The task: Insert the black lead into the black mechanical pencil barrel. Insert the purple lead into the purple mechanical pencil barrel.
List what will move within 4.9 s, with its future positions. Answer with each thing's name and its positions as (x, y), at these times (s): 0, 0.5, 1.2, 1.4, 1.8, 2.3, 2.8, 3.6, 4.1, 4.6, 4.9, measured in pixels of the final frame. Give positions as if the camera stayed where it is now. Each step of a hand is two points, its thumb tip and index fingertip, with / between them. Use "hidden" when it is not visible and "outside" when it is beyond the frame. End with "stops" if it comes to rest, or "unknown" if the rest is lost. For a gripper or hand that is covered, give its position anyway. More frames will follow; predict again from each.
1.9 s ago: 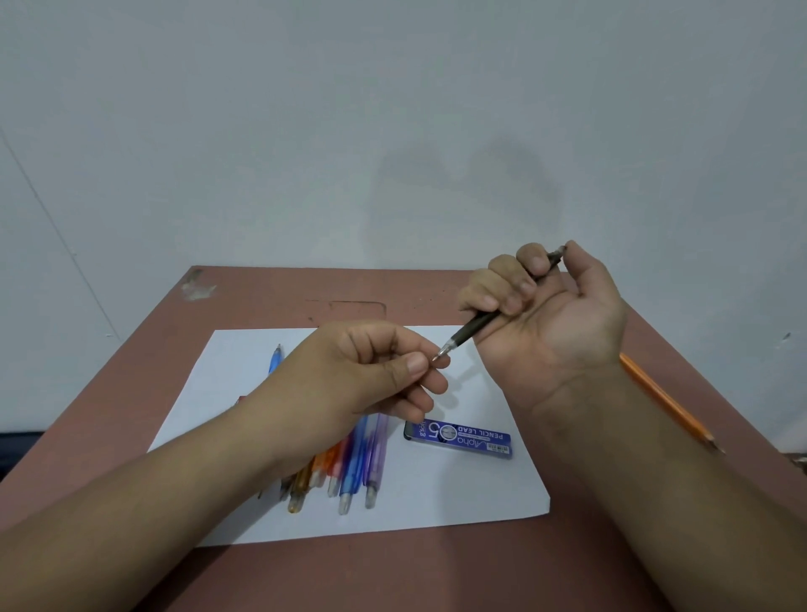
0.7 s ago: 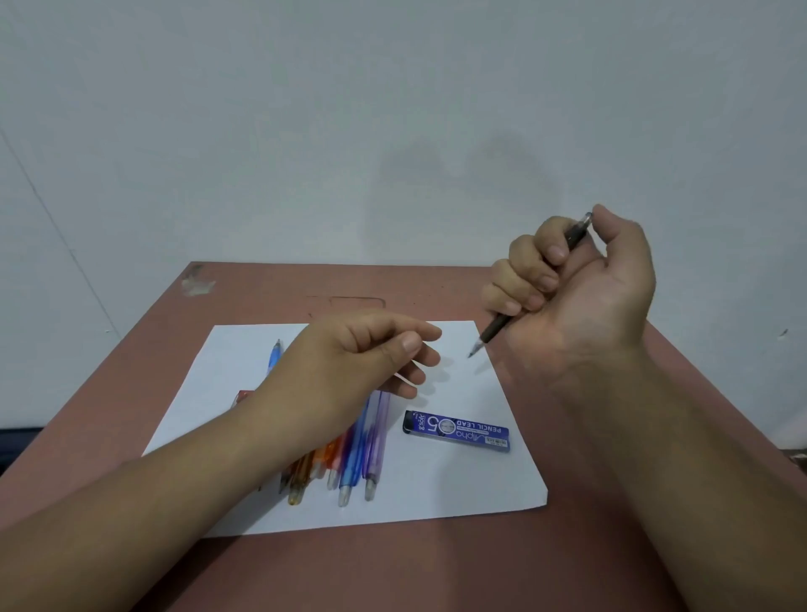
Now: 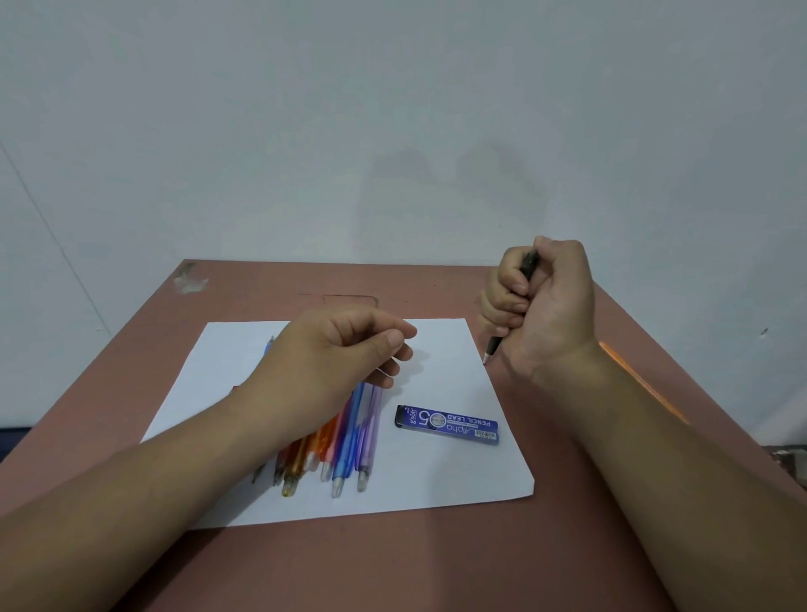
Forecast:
black mechanical pencil: (513, 303) (520, 295) (699, 361) (685, 367) (673, 386) (665, 398) (644, 387) stops
purple mechanical pencil: (369, 434) (369, 434) (369, 434) (369, 434) (369, 434) (369, 434) (369, 434) (383, 351) (333, 236) (338, 290) (334, 303)
small clear pencil cap: (362, 482) (362, 482) (362, 482) (362, 482) (362, 482) (362, 482) (362, 482) (366, 322) (369, 220) (409, 272) (408, 297)
left hand: (391, 330)/(412, 331) (412, 336)/(431, 333) (634, 399)/(610, 369) (627, 396)/(600, 380) (617, 399)/(599, 386) (593, 396)/(572, 372) (381, 341)/(390, 311) (354, 370)/(377, 324) (358, 248)/(367, 273) (363, 293)/(369, 287) (334, 301)/(345, 273)
right hand: (528, 246)/(528, 291) (493, 260)/(482, 242) (663, 360)/(625, 344) (646, 356)/(635, 327) (628, 356)/(609, 344) (626, 345)/(612, 352) (465, 338)/(443, 334) (421, 337)/(412, 338) (397, 272)/(393, 244) (422, 271)/(413, 270) (418, 320)/(405, 321)

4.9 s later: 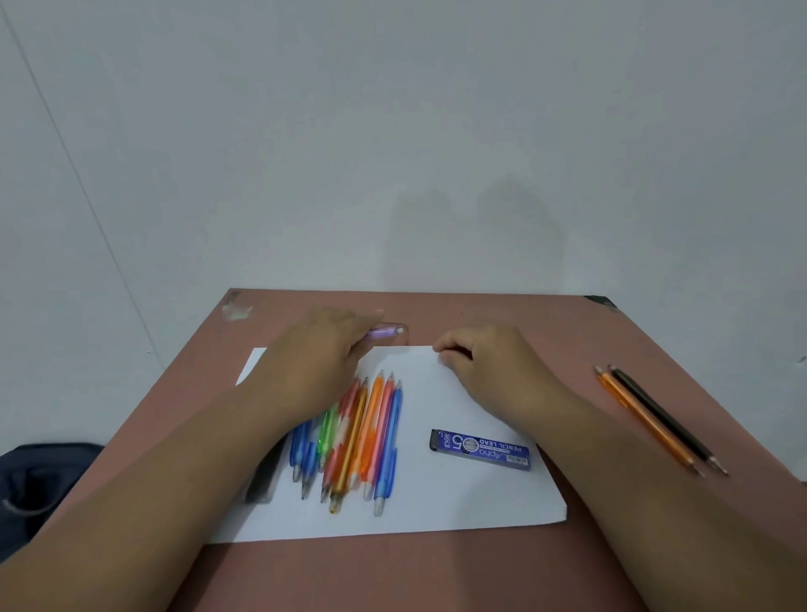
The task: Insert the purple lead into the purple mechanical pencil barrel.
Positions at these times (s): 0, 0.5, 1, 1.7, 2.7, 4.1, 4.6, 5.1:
purple mechanical pencil: (376, 333) (378, 342) (386, 342) (382, 332) hidden (409, 358) (409, 358) hidden
blue-labelled pencil lead case: (480, 449) (480, 449) (480, 449) (480, 449) (459, 374) (447, 365) (453, 327) (449, 322)
small clear pencil cap: (441, 327) (437, 356) stops
left hand: (371, 330)/(380, 303) (379, 341)/(388, 330) (388, 336)/(401, 323) (380, 335)/(390, 324) (436, 348)/(451, 337) (398, 320)/(426, 321) (404, 323)/(426, 318) (400, 332)/(421, 328)
right hand: (448, 347)/(435, 348) (446, 354)/(433, 356) (425, 342)/(415, 334) (443, 419)/(455, 409) (444, 381)/(454, 365) (447, 342)/(421, 354) (467, 325)/(440, 310) (472, 322)/(446, 282)

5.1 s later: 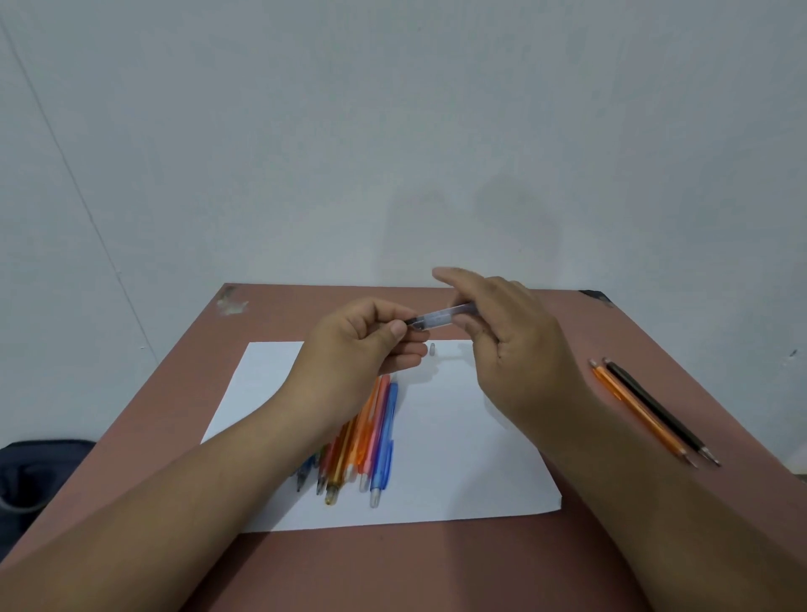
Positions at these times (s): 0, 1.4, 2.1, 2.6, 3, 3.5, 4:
blue-labelled pencil lead case: (445, 315) (443, 329) (446, 323) (448, 324) (447, 326) stops
left hand: (396, 324)/(417, 321) (394, 327)/(419, 328) (397, 326)/(422, 324) (398, 327)/(423, 326) (398, 327)/(422, 326) (398, 329)/(423, 328) (378, 290)/(417, 328)
right hand: (468, 314)/(442, 275) (468, 328)/(425, 287) (465, 319)/(433, 267) (467, 323)/(427, 279) (466, 322)/(434, 268) (470, 328)/(423, 292) (465, 322)/(425, 292)

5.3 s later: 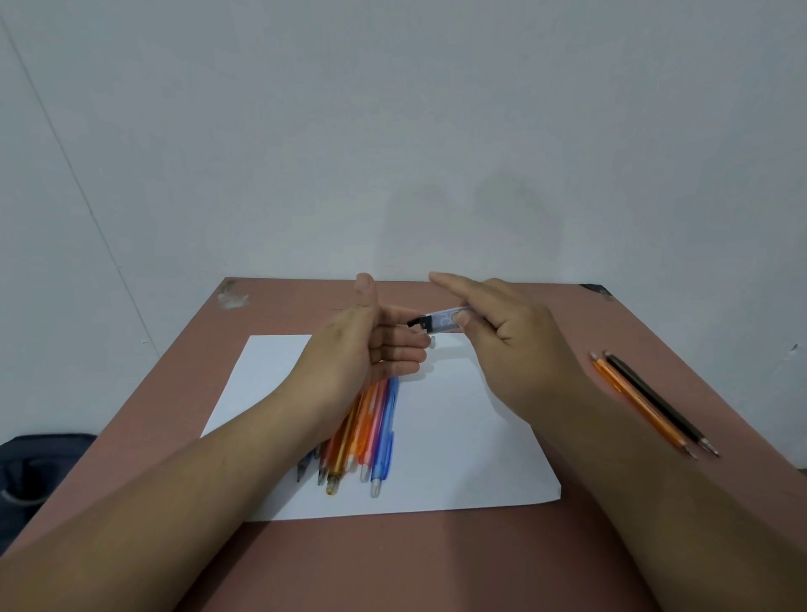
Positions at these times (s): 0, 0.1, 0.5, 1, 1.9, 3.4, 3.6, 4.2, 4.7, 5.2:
blue-labelled pencil lead case: (449, 318) (452, 315) (454, 316) (468, 308) (480, 301) (451, 328) (443, 367) (449, 406) stops
thin pencil lead: hidden hidden (428, 329) hidden hidden hidden hidden (421, 325) (429, 313) (459, 295)
left hand: (372, 276)/(419, 323) (390, 303)/(416, 323) (412, 327)/(420, 333) (394, 315)/(404, 325) (380, 303)/(389, 311) (361, 289)/(365, 301) (361, 288)/(363, 303) (404, 317)/(404, 324) (385, 287)/(389, 297) (379, 326)/(379, 335)
right hand: (467, 311)/(436, 270) (469, 308)/(441, 268) (471, 308)/(445, 265) (480, 300)/(459, 257) (487, 294)/(474, 259) (453, 326)/(445, 275) (443, 360)/(413, 324) (435, 341)/(429, 321) (449, 325)/(440, 320) (452, 316)/(446, 311)

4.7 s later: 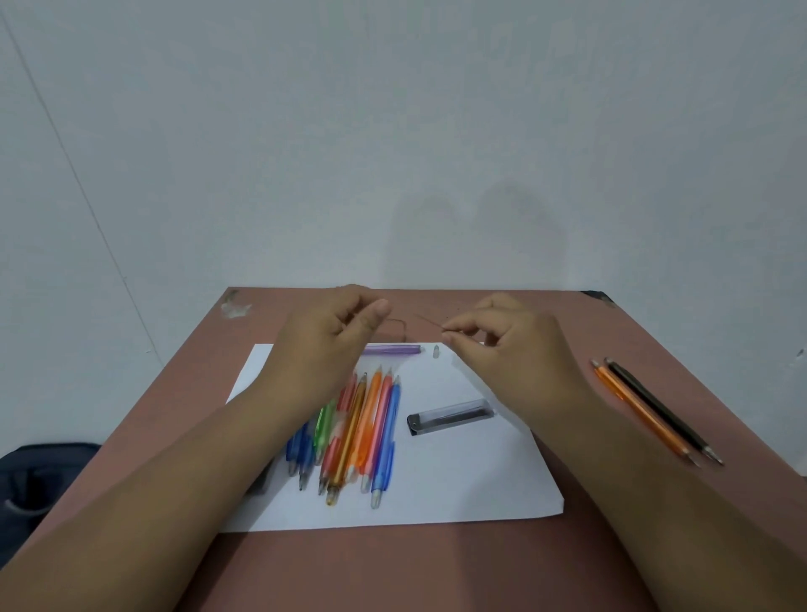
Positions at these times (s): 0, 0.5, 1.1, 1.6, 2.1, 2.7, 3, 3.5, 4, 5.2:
purple mechanical pencil: (381, 350) (388, 344) (410, 322) (408, 316) (413, 315) (417, 317) (419, 317) (425, 313) (407, 313) (389, 306)
small clear pencil cap: (436, 352) (436, 352) (436, 352) (436, 352) (436, 352) (436, 352) (436, 352) (436, 352) (436, 352) (458, 309)
thin pencil lead: (430, 322) (459, 304) (460, 297) (461, 305) (465, 310) (471, 302) (467, 304) hidden hidden hidden
left hand: (385, 297)/(390, 306) (380, 335)/(381, 344) (399, 329)/(408, 322) (402, 329)/(410, 318) (404, 331)/(409, 321) (407, 331)/(412, 323) (408, 332)/(413, 325) (412, 334)/(417, 330) (399, 330)/(409, 324) (387, 321)/(392, 314)
right hand: (449, 333)/(441, 328) (452, 325)/(446, 319) (459, 310)/(450, 295) (443, 320)/(442, 300) (439, 324)/(437, 312) (440, 318)/(440, 300) (439, 318)/(439, 301) (437, 324)/(441, 296) (450, 331)/(439, 303) (467, 310)/(460, 303)

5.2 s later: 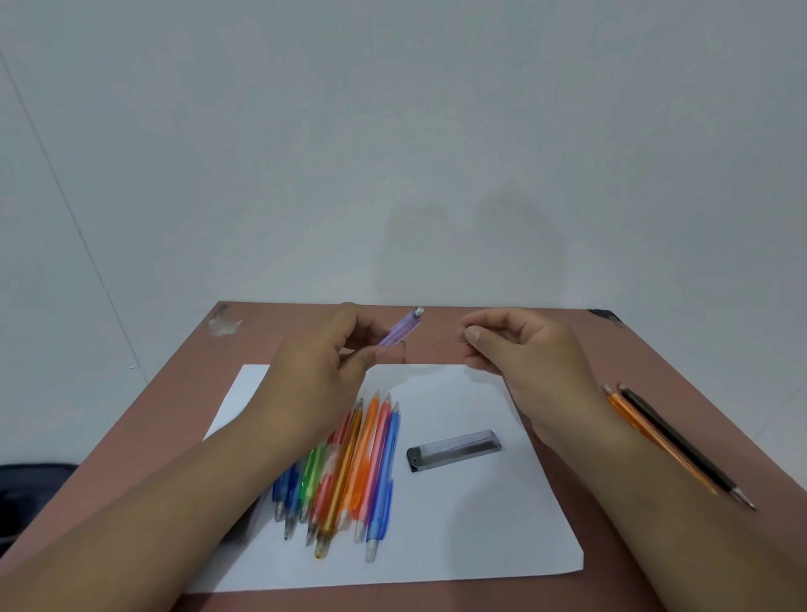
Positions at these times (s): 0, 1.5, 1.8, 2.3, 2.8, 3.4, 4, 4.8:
purple mechanical pencil: (391, 337) (422, 348) (445, 371) (531, 354) (530, 358) (531, 354) (531, 356) (512, 336)
small clear pencil cap: (463, 332) (452, 329) (485, 318) (590, 307) (591, 313) (594, 310) (594, 314) (565, 282)
left hand: (386, 344)/(392, 337) (404, 361)/(418, 355) (439, 367)/(452, 369) (428, 328)/(482, 420) (425, 343)/(481, 421) (419, 341)/(483, 420) (451, 419)/(476, 417) (449, 400)/(461, 415)
right hand: (473, 332)/(465, 325) (460, 326)/(450, 324) (492, 293)/(455, 328) (580, 292)/(574, 328) (582, 298)/(573, 329) (586, 294)/(576, 329) (585, 300)/(578, 330) (544, 277)/(508, 293)

